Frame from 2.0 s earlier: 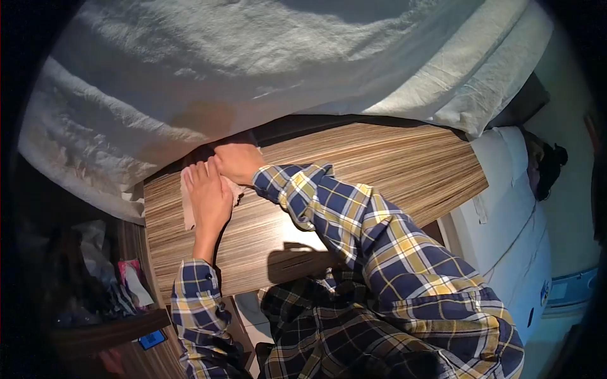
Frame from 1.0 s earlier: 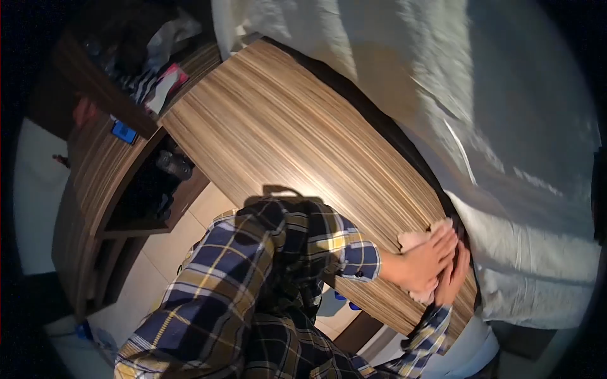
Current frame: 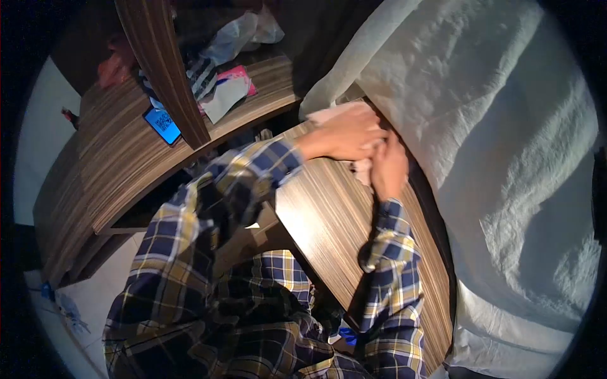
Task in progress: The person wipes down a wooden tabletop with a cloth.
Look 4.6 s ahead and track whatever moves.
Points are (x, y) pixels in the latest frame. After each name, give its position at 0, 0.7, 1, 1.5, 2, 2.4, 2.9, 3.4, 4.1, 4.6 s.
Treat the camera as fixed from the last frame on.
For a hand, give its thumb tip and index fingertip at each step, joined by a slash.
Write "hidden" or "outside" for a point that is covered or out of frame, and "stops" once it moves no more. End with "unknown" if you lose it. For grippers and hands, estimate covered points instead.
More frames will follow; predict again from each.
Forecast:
pink cleaning cloth: (358, 137) (404, 198) (437, 253) (419, 251) (369, 117) (341, 150) (431, 226) (439, 287) (401, 144) (413, 167)
left hand: (374, 156)/(384, 134) (418, 218)/(414, 200) (442, 277)/(441, 261) (422, 269)/(436, 249) (380, 122)/(387, 109) (333, 182)/(346, 143) (436, 240)/(450, 216) (442, 303)/(459, 283) (416, 151)/(415, 136) (424, 181)/(432, 156)
right hand: (381, 146)/(388, 136) (426, 196)/(423, 190) (453, 261)/(456, 253) (435, 258)/(445, 247) (388, 118)/(387, 114) (344, 165)/(358, 133) (451, 235)/(456, 219) (455, 294)/(466, 281) (428, 142)/(422, 147) (439, 171)/(436, 159)

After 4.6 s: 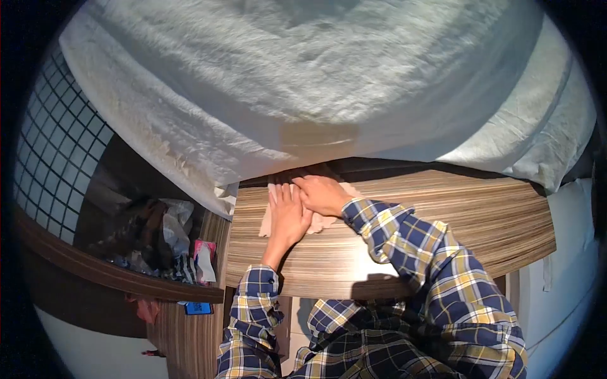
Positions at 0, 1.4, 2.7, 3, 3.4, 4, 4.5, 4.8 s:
pink cleaning cloth: (303, 201) (322, 275) (355, 250) (353, 254) (309, 244) (281, 205) (284, 204) (296, 203)
left hand: (310, 203)/(296, 184) (310, 298)/(296, 270) (274, 263)/(278, 256) (345, 253)/(332, 226) (297, 247)/(280, 223) (272, 202)/(256, 187) (273, 203)/(258, 188) (286, 194)/(271, 183)
right hand: (303, 190)/(300, 182) (334, 284)/(322, 258) (424, 265)/(415, 250) (352, 260)/(344, 235) (307, 253)/(295, 231) (277, 202)/(268, 187) (278, 203)/(269, 187) (293, 192)/(291, 186)

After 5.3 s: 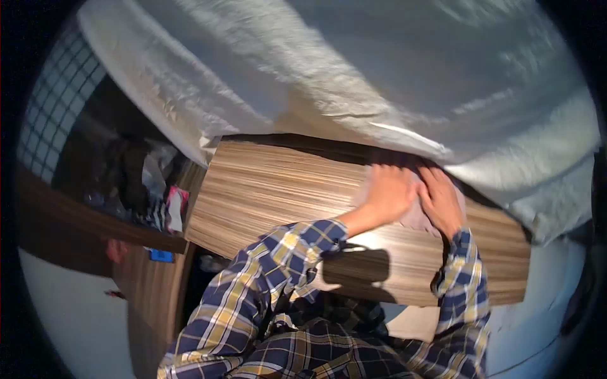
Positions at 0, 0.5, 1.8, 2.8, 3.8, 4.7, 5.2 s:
pink cleaning cloth: (412, 194) (403, 211) (352, 181) (489, 250) (294, 188) (374, 186) (326, 196)
left hand: (413, 187)/(402, 177) (402, 202)/(401, 178) (339, 171)/(326, 147) (493, 267)/(501, 233) (296, 188)/(287, 163) (386, 204)/(372, 202) (331, 208)/(328, 181)
right hand: (421, 185)/(421, 169) (408, 203)/(415, 182) (347, 172)/(341, 153) (500, 252)/(507, 230) (294, 177)/(297, 161) (384, 183)/(398, 187) (323, 198)/(320, 167)

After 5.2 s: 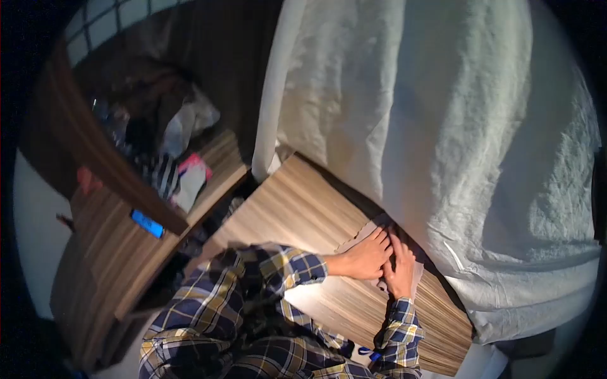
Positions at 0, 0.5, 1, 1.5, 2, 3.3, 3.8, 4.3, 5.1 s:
pink cleaning cloth: (383, 256) (377, 223) (379, 241) (375, 248) (346, 258) (321, 211) (384, 276) (338, 271) (275, 229)
left hand: (382, 267)/(387, 244) (375, 223)/(367, 218) (381, 239)/(378, 223) (377, 252)/(375, 226) (335, 268)/(326, 223) (315, 198)/(300, 168) (382, 265)/(380, 239) (337, 260)/(336, 228) (261, 216)/(246, 215)
right hand: (385, 259)/(393, 233) (379, 220)/(381, 205) (383, 241)/(381, 214) (383, 255)/(388, 220) (346, 268)/(352, 241) (321, 215)/(326, 190) (381, 283)/(389, 258) (339, 280)/(344, 250) (267, 231)/(265, 202)

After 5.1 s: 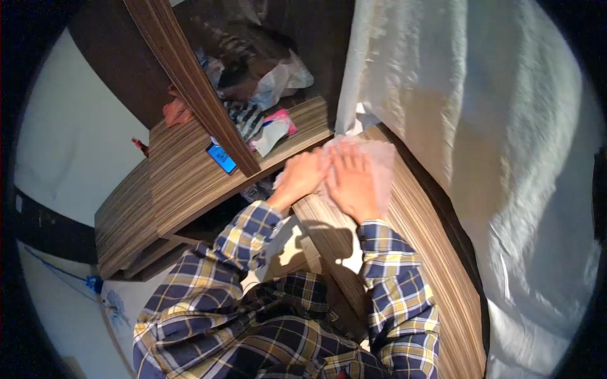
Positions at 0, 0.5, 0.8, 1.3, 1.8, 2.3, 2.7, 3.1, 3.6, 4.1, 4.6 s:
pink cleaning cloth: (340, 175) (332, 202) (364, 181) (388, 163) (338, 190) (336, 209) (339, 211) (345, 202) (394, 183) (376, 196) (349, 215)
left hand: (331, 160)/(318, 158) (325, 192)/(313, 162) (361, 175)/(355, 144) (394, 153)/(379, 144) (336, 173)/(315, 158) (326, 198)/(316, 161) (332, 199)/(332, 165) (352, 180)/(354, 150) (399, 163)/(385, 159) (384, 173)/(381, 148) (344, 194)/(345, 166)
right hand: (331, 173)/(337, 147) (328, 212)/(333, 183) (362, 191)/(368, 165) (391, 158)/(395, 159) (335, 192)/(344, 167) (317, 217)/(336, 193) (322, 220)/(344, 196) (334, 205)/(350, 175) (390, 174)/(404, 165) (375, 195)/(392, 175) (337, 221)/(353, 194)

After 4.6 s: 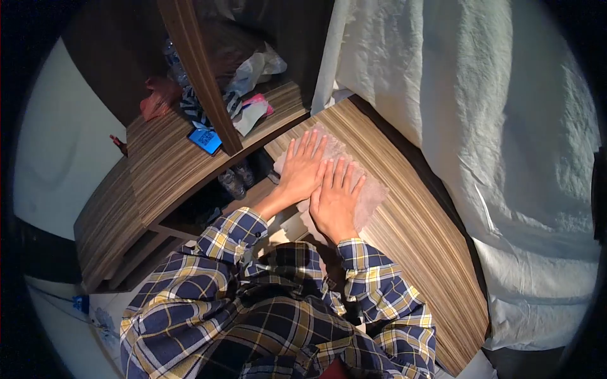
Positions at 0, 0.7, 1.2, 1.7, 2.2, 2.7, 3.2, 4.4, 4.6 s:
pink cleaning cloth: (330, 182) (361, 136) (365, 150) (417, 191) (420, 192) (369, 205) (374, 131) (480, 276) (474, 279)
left hand: (323, 162)/(323, 136) (365, 114)/(352, 111) (368, 131)/(362, 106) (425, 179)/(414, 171) (427, 184)/(417, 176) (375, 190)/(381, 157) (377, 119)/(378, 99) (485, 267)/(492, 250) (479, 276)/(492, 260)
right hand: (319, 187)/(333, 160) (365, 125)/(371, 114) (373, 142)/(384, 127) (426, 187)/(430, 188) (430, 186)/(431, 191) (381, 200)/(393, 178) (382, 125)/(391, 110) (489, 273)/(498, 263) (481, 281)/(491, 272)

